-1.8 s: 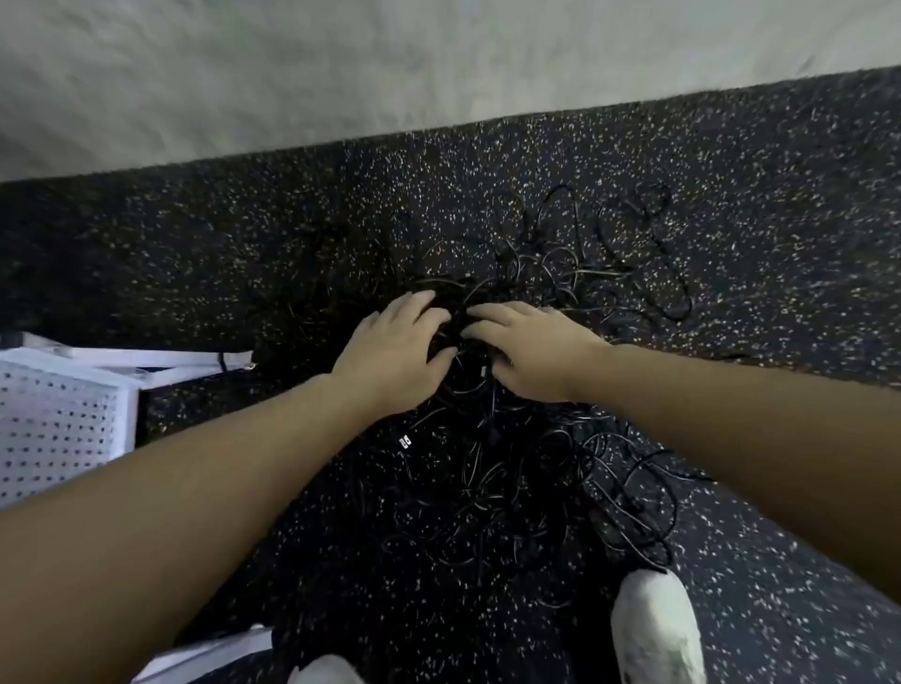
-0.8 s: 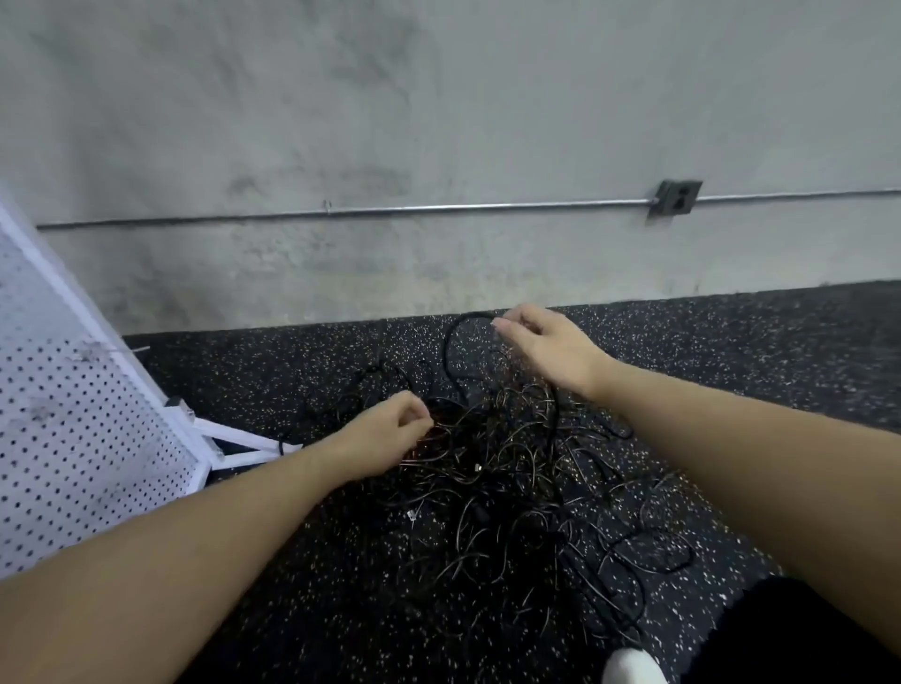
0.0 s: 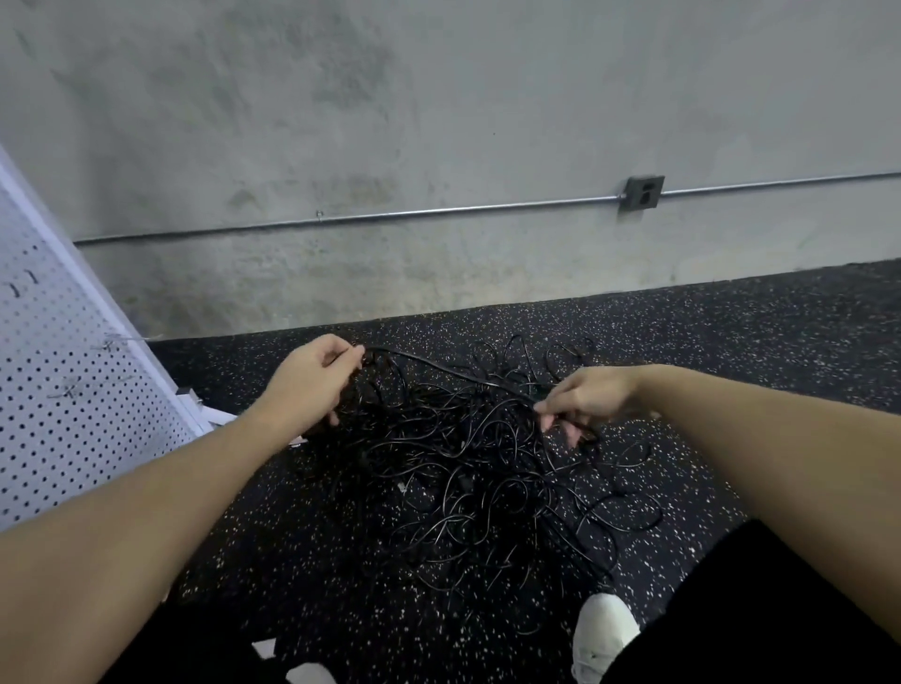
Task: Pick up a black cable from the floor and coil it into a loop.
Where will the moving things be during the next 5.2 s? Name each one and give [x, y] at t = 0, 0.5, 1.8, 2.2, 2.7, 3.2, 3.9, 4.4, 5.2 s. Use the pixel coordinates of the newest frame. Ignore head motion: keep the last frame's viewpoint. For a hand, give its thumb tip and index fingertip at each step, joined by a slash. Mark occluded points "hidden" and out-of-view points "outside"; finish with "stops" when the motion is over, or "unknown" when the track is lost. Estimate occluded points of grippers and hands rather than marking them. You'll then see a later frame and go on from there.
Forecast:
thick black power cable: [443, 369] [422, 375] [439, 374] [419, 383] [424, 364] [444, 362] [422, 368] [463, 385] [410, 377]
left hand: [359, 348]/[357, 364] [430, 381]/[431, 390] [362, 348]/[362, 384] [410, 378]/[418, 353] [363, 322]/[350, 347] [431, 437]/[429, 354] [357, 362]/[352, 362] [475, 445]/[469, 436] [346, 302]/[383, 319]
right hand: [537, 411]/[545, 432] [425, 370]/[454, 390] [498, 414]/[507, 430] [432, 362]/[428, 381] [492, 422]/[518, 432] [465, 328]/[493, 372] [480, 382]/[485, 404] [435, 304]/[424, 326] [450, 410]/[473, 426]

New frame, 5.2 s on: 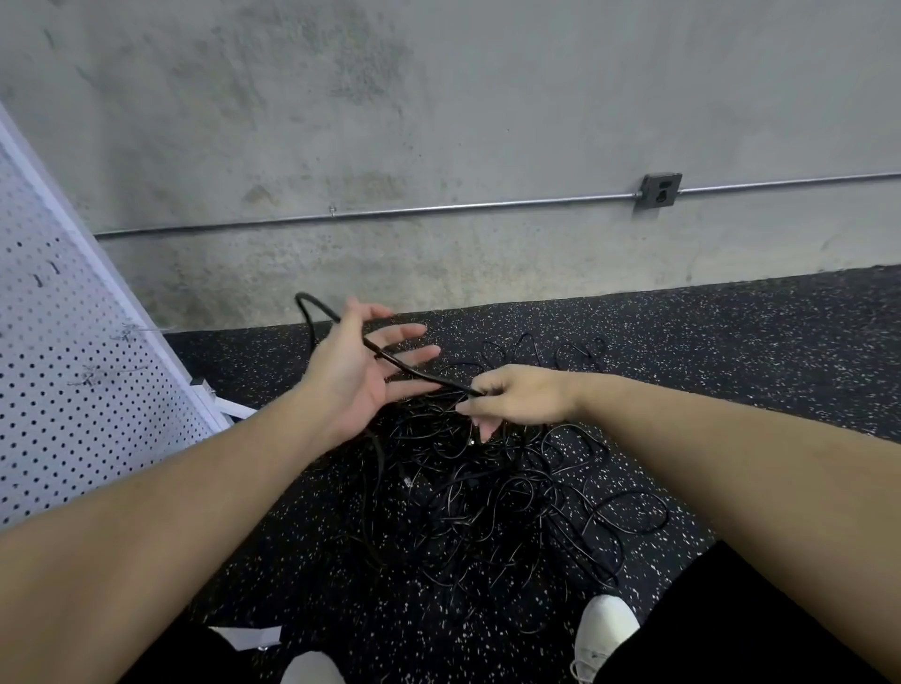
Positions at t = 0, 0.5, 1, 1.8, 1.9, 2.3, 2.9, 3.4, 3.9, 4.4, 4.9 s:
thick black power cable: [415, 372] [486, 365] [442, 368] [455, 358] [443, 358] [439, 336] [442, 350] [410, 374] [480, 351] [446, 376] [469, 363]
left hand: [353, 296]/[389, 314] [493, 458]/[488, 429] [434, 340]/[444, 349] [466, 391]/[474, 401] [451, 359]/[466, 368] [378, 307]/[402, 311] [448, 378]/[461, 396] [364, 303]/[396, 321] [480, 418]/[489, 433] [398, 304]/[421, 311] [456, 409]/[464, 435]
right hand: [454, 406]/[477, 422] [442, 317]/[430, 339] [492, 404]/[453, 379] [467, 288]/[434, 323] [470, 314]/[448, 323] [459, 392]/[435, 412] [463, 321]/[440, 339] [445, 404]/[452, 420] [454, 291]/[420, 304] [452, 409]/[455, 426] [469, 293]/[445, 316]

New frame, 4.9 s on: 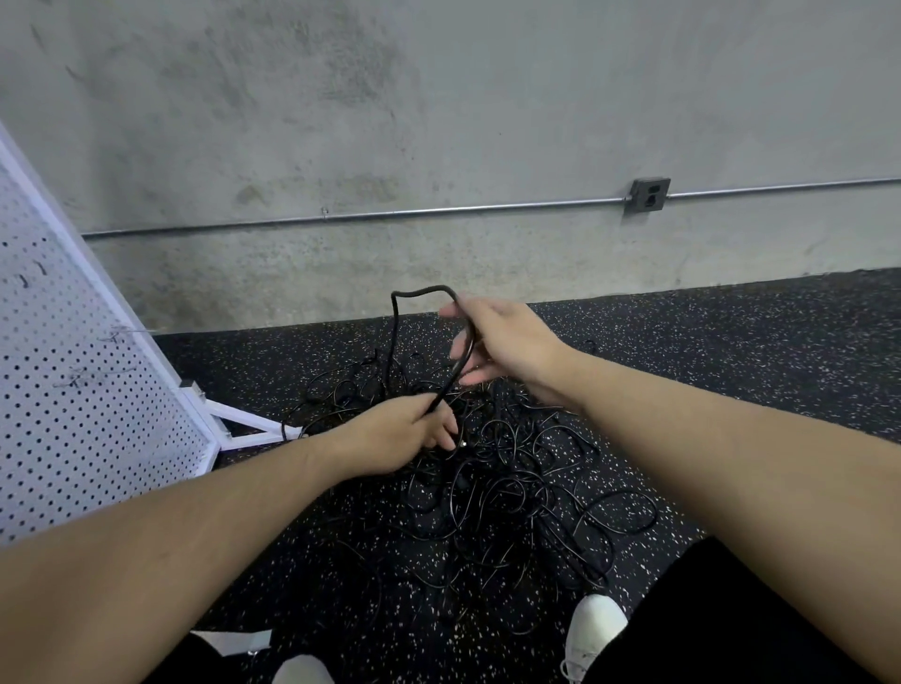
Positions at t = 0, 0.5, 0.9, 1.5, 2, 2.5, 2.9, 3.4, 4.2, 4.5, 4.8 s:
thick black power cable: [460, 364] [403, 366] [430, 336] [456, 351] [442, 336] [446, 345] [447, 346] [443, 346] [476, 318] [466, 347] [448, 367]
left hand: [447, 410]/[455, 435] [394, 304]/[410, 321] [366, 287]/[414, 309] [476, 372]/[487, 381] [404, 304]/[434, 316] [450, 362]/[464, 366] [410, 293]/[420, 300] [460, 387]/[465, 390] [462, 330]/[461, 325] [452, 410]/[466, 423] [441, 315]/[453, 318]
right hand: [460, 295]/[436, 318] [418, 438]/[418, 424] [421, 357]/[417, 383] [472, 273]/[440, 310] [443, 365]/[436, 386] [499, 291]/[466, 300] [448, 417]/[431, 418] [462, 283]/[458, 299] [465, 317]/[449, 326] [502, 272]/[479, 280] [464, 426]/[438, 399]

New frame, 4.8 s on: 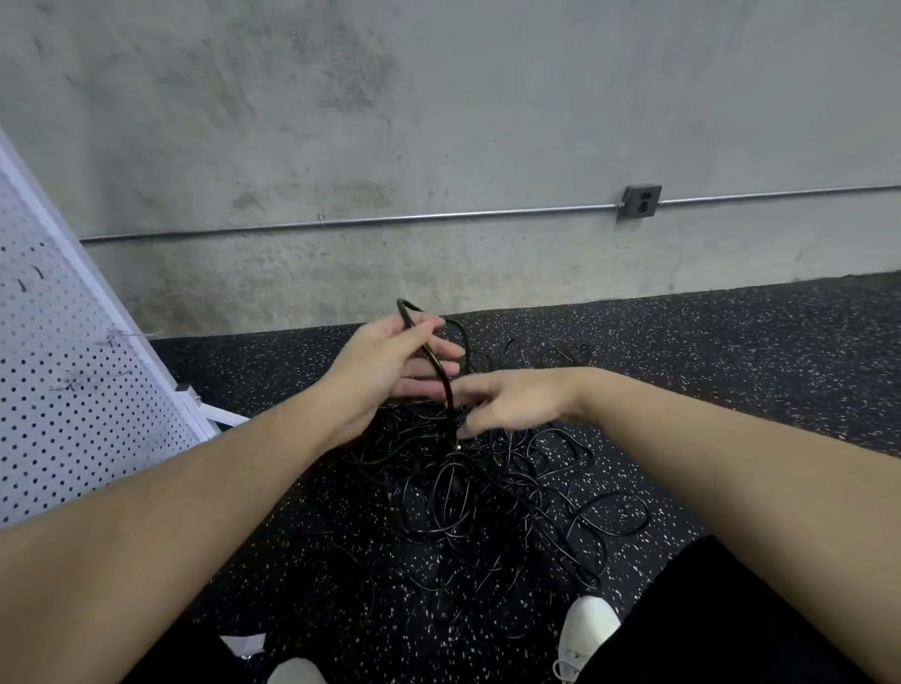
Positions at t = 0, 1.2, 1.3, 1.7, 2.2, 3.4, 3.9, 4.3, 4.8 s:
thick black power cable: [439, 369] [436, 366] [452, 336] [479, 369] [478, 396] [511, 381] [531, 390] [517, 385] [555, 331]
left hand: [433, 319]/[445, 321] [430, 329]/[453, 319] [421, 306]/[443, 302] [449, 401]/[457, 414] [470, 390]/[472, 386] [512, 417]/[490, 444] [460, 387]/[458, 377] [494, 411]/[506, 372] [461, 386]/[473, 402]
right hand: [455, 427]/[430, 401] [436, 399]/[444, 420] [438, 368]/[439, 394] [487, 326]/[472, 354] [481, 407]/[485, 419] [530, 359]/[538, 387] [585, 377]/[582, 377] [514, 396]/[543, 403] [600, 357]/[609, 375]

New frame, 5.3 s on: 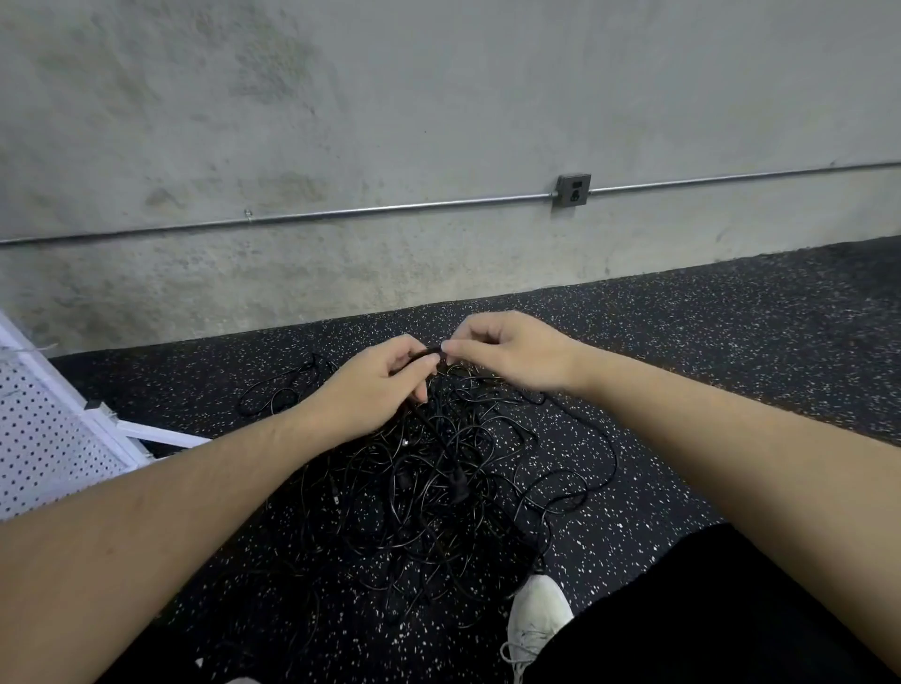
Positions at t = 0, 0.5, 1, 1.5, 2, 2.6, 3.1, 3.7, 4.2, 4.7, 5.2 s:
thick black power cable: [436, 351] [468, 321] [428, 303] [399, 282] [392, 344] [312, 322] [268, 341] [336, 326] [355, 330] [344, 311] [366, 314]
left hand: [435, 358]/[437, 373] [423, 373]/[415, 334] [404, 328]/[413, 334] [388, 307]/[395, 337] [385, 396]/[411, 381] [322, 317]/[340, 289] [275, 322]/[288, 291] [378, 380]/[359, 333] [355, 351]/[365, 364] [327, 340]/[334, 363] [370, 353]/[367, 381]
right hand: [445, 343]/[450, 359] [490, 324]/[488, 344] [446, 307]/[434, 308] [427, 250]/[395, 255] [411, 260]/[401, 271] [358, 415]/[328, 407] [355, 436]/[391, 434] [360, 341]/[412, 339] [380, 316]/[445, 329] [409, 288]/[439, 319] [419, 259]/[403, 276]

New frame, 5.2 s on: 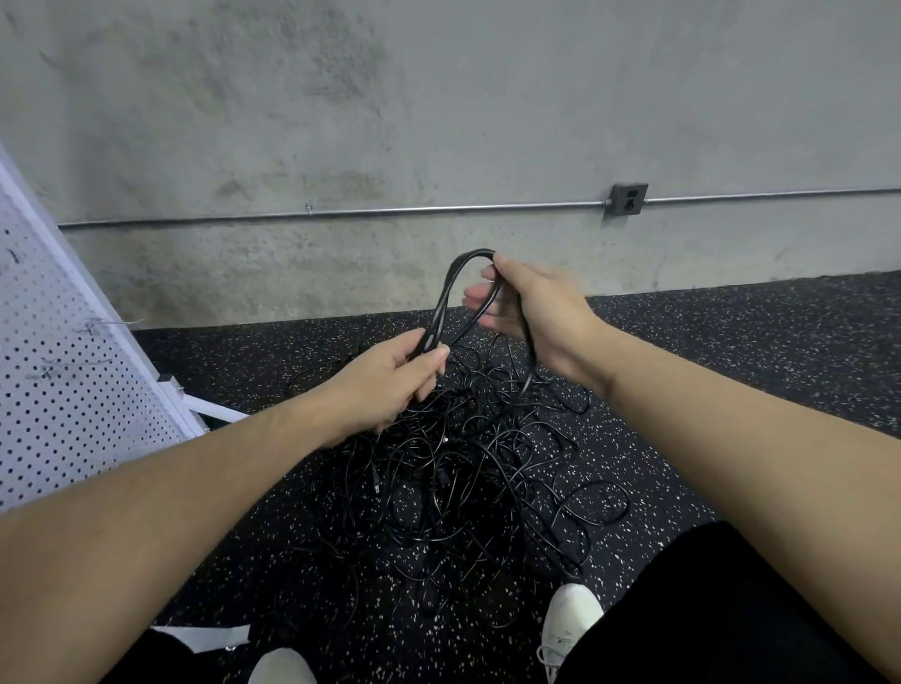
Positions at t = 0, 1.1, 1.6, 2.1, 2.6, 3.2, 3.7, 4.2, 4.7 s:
thick black power cable: [443, 310] [432, 314] [379, 302] [376, 331] [431, 336] [436, 347] [449, 334] [406, 319] [384, 314]
left hand: [447, 347]/[442, 374] [452, 338]/[478, 344] [414, 317]/[426, 278] [404, 314]/[428, 334] [436, 378]/[467, 395] [418, 400]/[425, 418] [447, 395]/[512, 389] [420, 365]/[460, 315] [395, 358]/[421, 321]
right hand: [497, 260]/[481, 276] [474, 314]/[438, 330] [391, 431]/[438, 437] [447, 345]/[463, 363] [454, 306]/[478, 322] [452, 281]/[477, 315] [503, 243]/[533, 280] [464, 386]/[423, 374] [420, 423]/[458, 420]

